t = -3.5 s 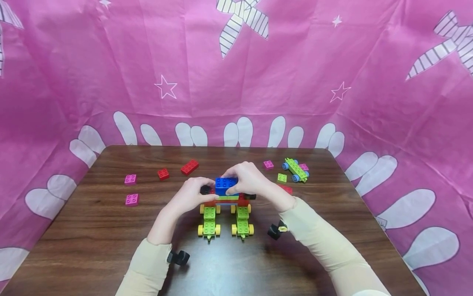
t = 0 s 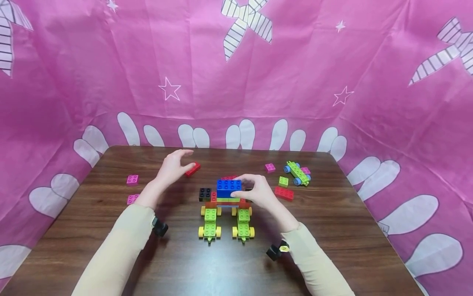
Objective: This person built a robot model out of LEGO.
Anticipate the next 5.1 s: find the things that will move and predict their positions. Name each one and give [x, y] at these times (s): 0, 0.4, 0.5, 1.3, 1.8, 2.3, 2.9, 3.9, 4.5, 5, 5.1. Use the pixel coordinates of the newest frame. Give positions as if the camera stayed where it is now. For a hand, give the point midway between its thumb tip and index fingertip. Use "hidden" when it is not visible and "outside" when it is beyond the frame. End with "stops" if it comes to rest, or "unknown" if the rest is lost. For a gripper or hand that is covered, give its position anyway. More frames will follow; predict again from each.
long red brick: [192, 169] [192, 169] [192, 169] [193, 168] [193, 167] [193, 166] [199, 157] [212, 168] [216, 178] stops
left hand: [196, 158] [197, 160] [197, 162] [197, 167] [196, 168] [196, 166] [204, 156] [219, 169] [224, 181] [224, 185] [224, 185]

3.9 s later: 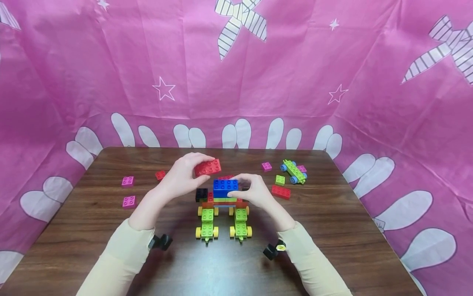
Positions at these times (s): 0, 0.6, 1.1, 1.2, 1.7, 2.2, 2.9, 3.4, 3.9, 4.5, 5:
long red brick: [208, 168] [212, 178] [212, 182] stops
left hand: [215, 169] [221, 181] [220, 185] stops
right hand: [232, 187] [232, 187] [232, 187] [232, 187] [233, 187] [233, 187] [233, 187] [233, 187] [232, 188] [237, 181] [255, 169]

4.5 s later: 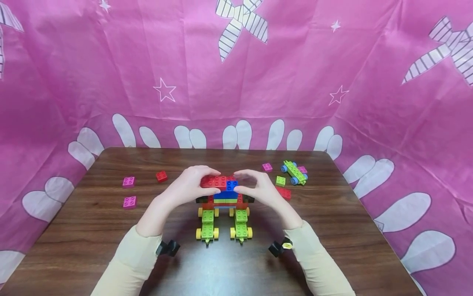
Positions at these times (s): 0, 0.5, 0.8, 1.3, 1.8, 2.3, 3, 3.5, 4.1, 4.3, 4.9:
long red brick: [283, 192] [283, 192] [283, 192] [283, 192] [283, 192] [282, 192] [280, 192] [278, 191] [271, 171] [263, 166] [244, 177]
right hand: [238, 182] [256, 169] [269, 169] [288, 179] [289, 188] [286, 192] [282, 193] [280, 191] [271, 172] [261, 167] [242, 179]

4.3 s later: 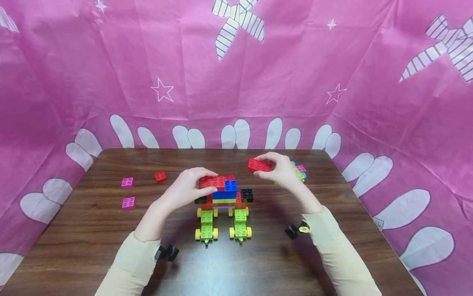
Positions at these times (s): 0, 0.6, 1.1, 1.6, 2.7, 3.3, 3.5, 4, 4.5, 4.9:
long red brick: [260, 166] [242, 176] [237, 180] stops
right hand: [259, 167] [240, 178] [235, 183] [235, 184] [235, 185] [231, 185] stops

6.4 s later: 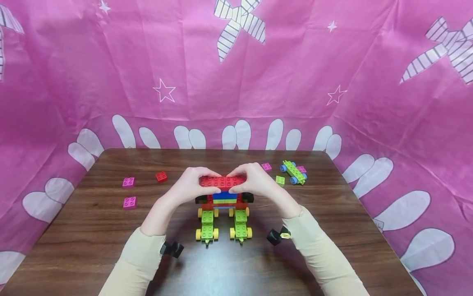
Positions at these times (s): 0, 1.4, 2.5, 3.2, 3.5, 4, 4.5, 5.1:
right hand: [232, 186] [246, 160] [236, 173] [229, 180] [229, 181] [229, 183] [230, 182] [231, 178]

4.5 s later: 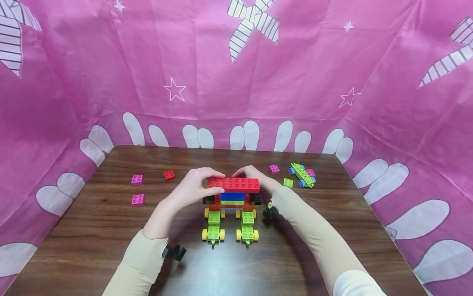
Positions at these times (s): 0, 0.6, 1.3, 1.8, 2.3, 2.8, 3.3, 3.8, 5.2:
long red brick: [236, 176] [236, 175] [239, 159] [238, 161] [235, 170] [234, 175] [234, 177] stops
left hand: [228, 186] [228, 185] [229, 184] [227, 169] [229, 168] [233, 174] [234, 178] [234, 180] [234, 182]
right hand: [237, 183] [239, 179] [243, 161] [242, 163] [238, 172] [238, 177] [238, 180] stops

